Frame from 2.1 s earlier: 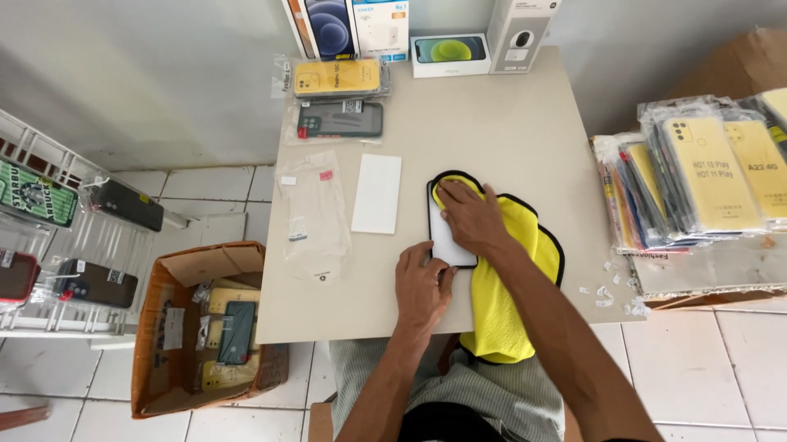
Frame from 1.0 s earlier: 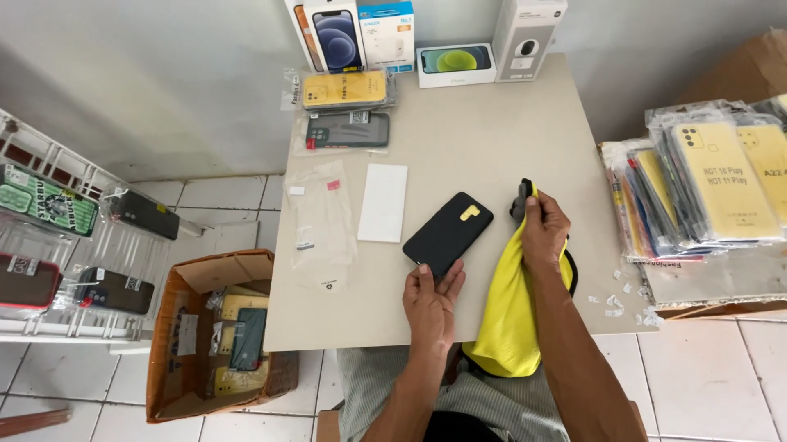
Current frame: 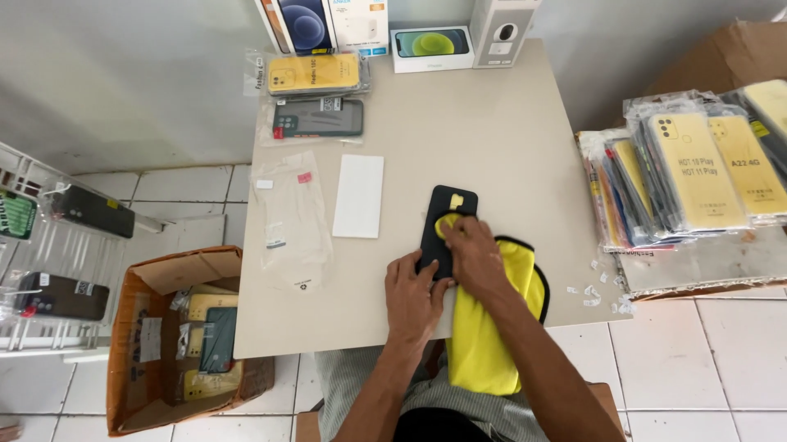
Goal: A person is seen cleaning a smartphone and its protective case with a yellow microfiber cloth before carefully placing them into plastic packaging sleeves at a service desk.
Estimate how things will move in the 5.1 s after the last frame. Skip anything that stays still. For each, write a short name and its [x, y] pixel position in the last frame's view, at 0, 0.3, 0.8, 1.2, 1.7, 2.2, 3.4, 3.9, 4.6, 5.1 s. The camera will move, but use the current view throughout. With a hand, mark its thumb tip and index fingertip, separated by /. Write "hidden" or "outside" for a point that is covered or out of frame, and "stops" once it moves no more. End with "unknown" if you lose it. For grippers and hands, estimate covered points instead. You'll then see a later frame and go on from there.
black phone case: [446, 232] [446, 233] [445, 231] [445, 232] [433, 220] [420, 226] [430, 236] [431, 237] [432, 231] [433, 229]
yellow microfiber cloth: [492, 309] [487, 344] [520, 250] [528, 242] stops
white insert card: [359, 196] [359, 196] [359, 196] [359, 196] [359, 196] [359, 196] [449, 178] [434, 221] [430, 230] [432, 228]
left hand: [449, 278]/[435, 264] [448, 279]/[434, 265] [452, 281]/[434, 259] [458, 288]/[442, 252] [434, 280]/[435, 241] [423, 269]/[402, 233] [439, 276]/[429, 252] [441, 275]/[407, 226] [442, 278]/[433, 251] [446, 272]/[434, 252]
right hand: [452, 241]/[441, 229] [463, 273]/[450, 264] [532, 162]/[550, 144] [446, 240]/[470, 233] [438, 251]/[467, 218] [421, 229]/[423, 209] [475, 148]/[476, 135] [450, 184]/[446, 172] [442, 208]/[440, 183] [442, 205]/[440, 188]

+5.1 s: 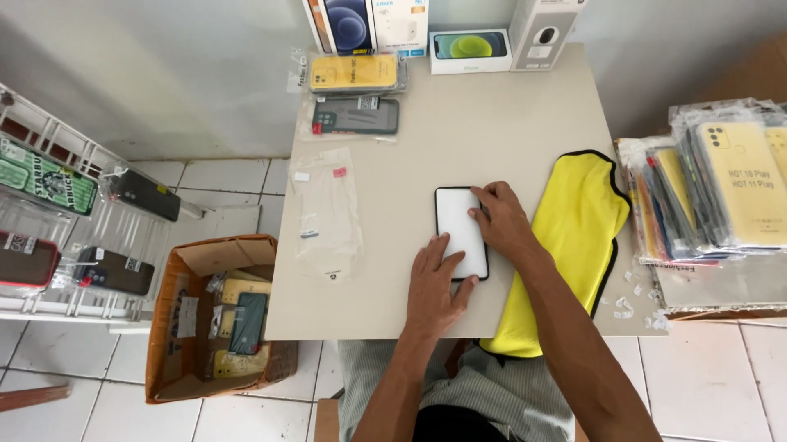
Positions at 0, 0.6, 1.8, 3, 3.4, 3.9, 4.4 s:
black phone case: [461, 233] [461, 235] [459, 234] [457, 230] [456, 227] [457, 234] [457, 217]
yellow microfiber cloth: [567, 248] [567, 248] [567, 248] [526, 259] [545, 308] [557, 315] [556, 314]
white insert card: [461, 232] [461, 232] [458, 232] [454, 224] [455, 223] [459, 237] [463, 212]
left hand: [472, 278]/[461, 256] [458, 249]/[455, 218] [487, 279]/[469, 252] [471, 278]/[470, 254] [471, 252]/[464, 236] [439, 252]/[464, 206] [471, 222]/[430, 199]
right hand: [471, 211]/[471, 193] [474, 211]/[466, 199] [472, 206]/[483, 192] [472, 197]/[478, 190] [505, 236]/[502, 235] [495, 249]/[509, 251] [479, 270]/[485, 252]

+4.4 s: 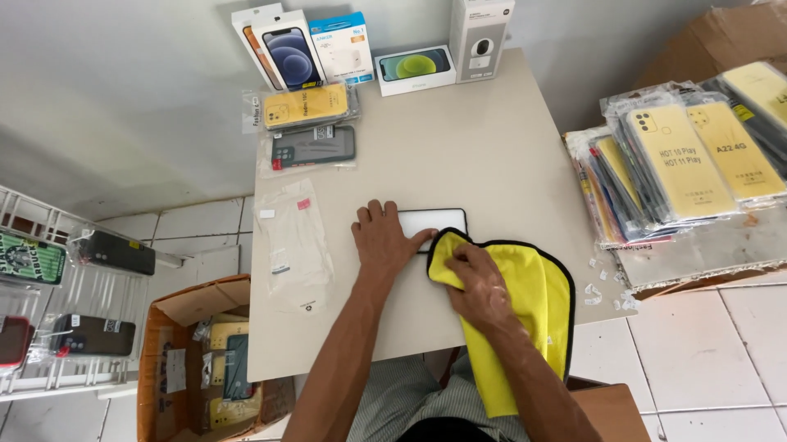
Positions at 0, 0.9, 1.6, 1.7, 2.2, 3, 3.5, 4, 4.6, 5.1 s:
black phone case: [421, 230] [418, 219] [427, 228] [426, 229] [400, 248] [398, 241] [398, 247] [399, 257] [400, 245] [399, 245]
yellow microfiber cloth: [514, 313] [497, 315] [501, 259] [504, 262] [501, 345] [462, 255] [472, 277] [481, 306] [485, 302] [477, 297]
white insert card: [424, 225] [418, 218] [427, 228] [426, 229] [404, 239] [396, 230] [390, 224] [399, 251] hidden hidden
left hand: [433, 233]/[393, 216] [425, 264]/[409, 236] [414, 265]/[415, 248] [406, 264]/[412, 247] [412, 241]/[395, 223] [418, 262]/[410, 239] [420, 264]/[405, 234] [425, 296]/[414, 268] [369, 274]/[371, 255] [402, 288]/[393, 275]
right hand: [450, 277]/[452, 260] [426, 259]/[432, 244] [458, 190]/[461, 180] [461, 199]/[464, 192] [432, 305]/[429, 291] [397, 199]/[398, 193] [423, 231]/[424, 225] [471, 238]/[464, 235] [484, 237]/[477, 232] [418, 260]/[413, 250]

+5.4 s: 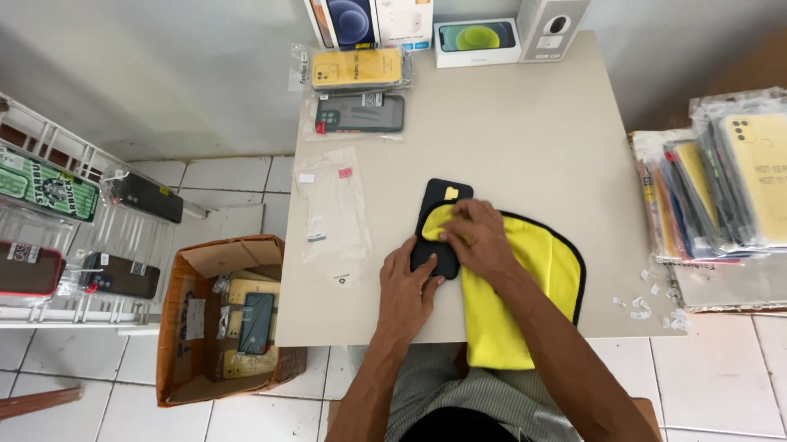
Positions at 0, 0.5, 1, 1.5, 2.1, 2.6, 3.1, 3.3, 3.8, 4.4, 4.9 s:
yellow microfiber cloth: [519, 282] [507, 258] [506, 259] [507, 271] [515, 318] [502, 263] [507, 272] [507, 292] [518, 268] [518, 294] [518, 327]
left hand: [439, 275]/[435, 258] [434, 272]/[432, 253] [436, 274]/[404, 229] [438, 275]/[404, 228] [435, 276]/[405, 231] [440, 275]/[411, 233] [442, 275]/[412, 234] [441, 275]/[413, 235] [441, 276]/[416, 239] stops
right hand: [440, 232]/[443, 228] [444, 179]/[448, 165] [437, 195]/[437, 183] [437, 212]/[431, 201] [442, 277]/[427, 274] [429, 193]/[434, 175] [432, 220]/[425, 210] [430, 243]/[423, 233] [464, 196]/[462, 189] [448, 228]/[445, 215] [451, 266]/[438, 256]

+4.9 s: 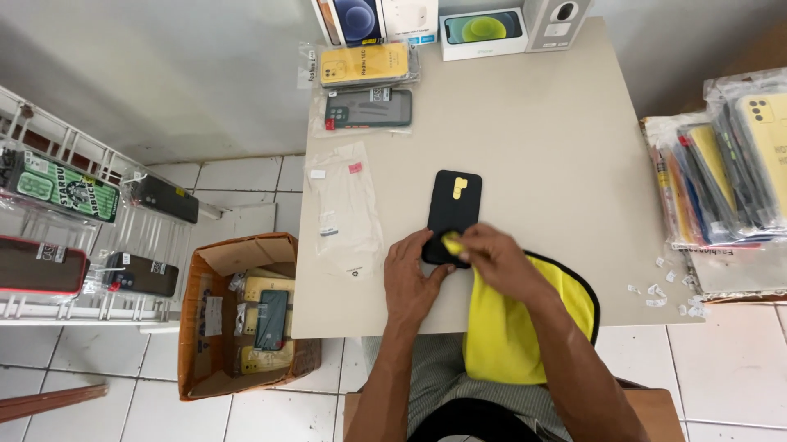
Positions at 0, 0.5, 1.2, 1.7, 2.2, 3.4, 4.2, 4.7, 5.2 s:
black phone case: [451, 217] [446, 218] [452, 217] [453, 220] [454, 222] [424, 217] [443, 227] stops
yellow microfiber cloth: [529, 314] [508, 262] [517, 298] [524, 314] [543, 319] [541, 301] [543, 292] stops
white insert card: hidden hidden hidden hidden hidden [425, 214] [448, 208] [445, 203] [445, 203]
left hand: [448, 267]/[431, 234] [449, 267]/[429, 232] [445, 268]/[420, 227] [446, 270]/[432, 238] [451, 268]/[437, 241] [439, 242]/[430, 263] [459, 228]/[449, 206] [475, 225]/[464, 197] [476, 220]/[462, 193]
right hand: [461, 256]/[448, 247] [439, 198]/[437, 186] [440, 248]/[435, 242] [450, 271]/[438, 265] [503, 250]/[500, 247] [453, 263]/[436, 237] [485, 248]/[488, 233] stops

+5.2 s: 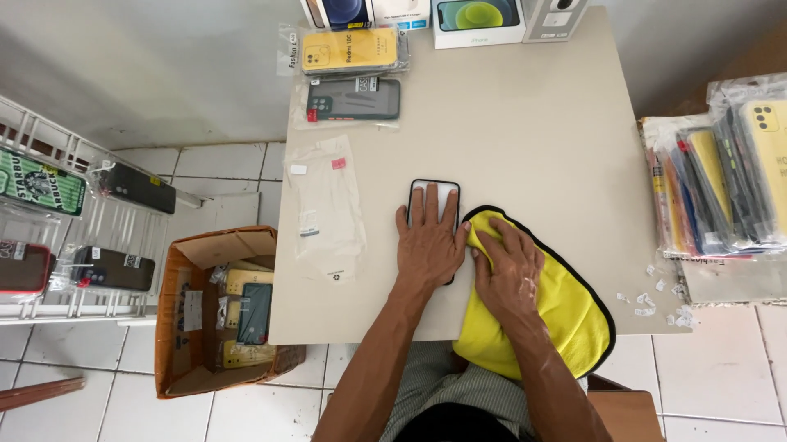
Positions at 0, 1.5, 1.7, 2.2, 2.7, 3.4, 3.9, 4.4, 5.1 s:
black phone case: [434, 227] [441, 190] [441, 190] [441, 190] [441, 190] [441, 190] [434, 187] [440, 183] [439, 196]
white insert card: [435, 204] [441, 189] [441, 189] [441, 189] [441, 189] [441, 189] [434, 188] [440, 183] [439, 194]
clear plastic packaging sleeve: [326, 206] [405, 203] [409, 199] [414, 196] [381, 220] [362, 213] [356, 213] [376, 219] [421, 235]
left hand: [468, 224]/[454, 194] [371, 242]/[366, 241] [386, 249]/[381, 251] [426, 272]/[414, 273] [376, 239]/[407, 202] [337, 217]/[372, 185] [329, 214]/[367, 184] [352, 220]/[393, 192] [400, 255]/[443, 221]
right hand: [474, 249]/[477, 237] [426, 289]/[413, 278] [417, 296]/[402, 274] [433, 274]/[421, 244] [419, 313]/[390, 286] [450, 308]/[426, 290] [420, 233]/[457, 188] [431, 229]/[463, 184] [482, 233]/[460, 229]

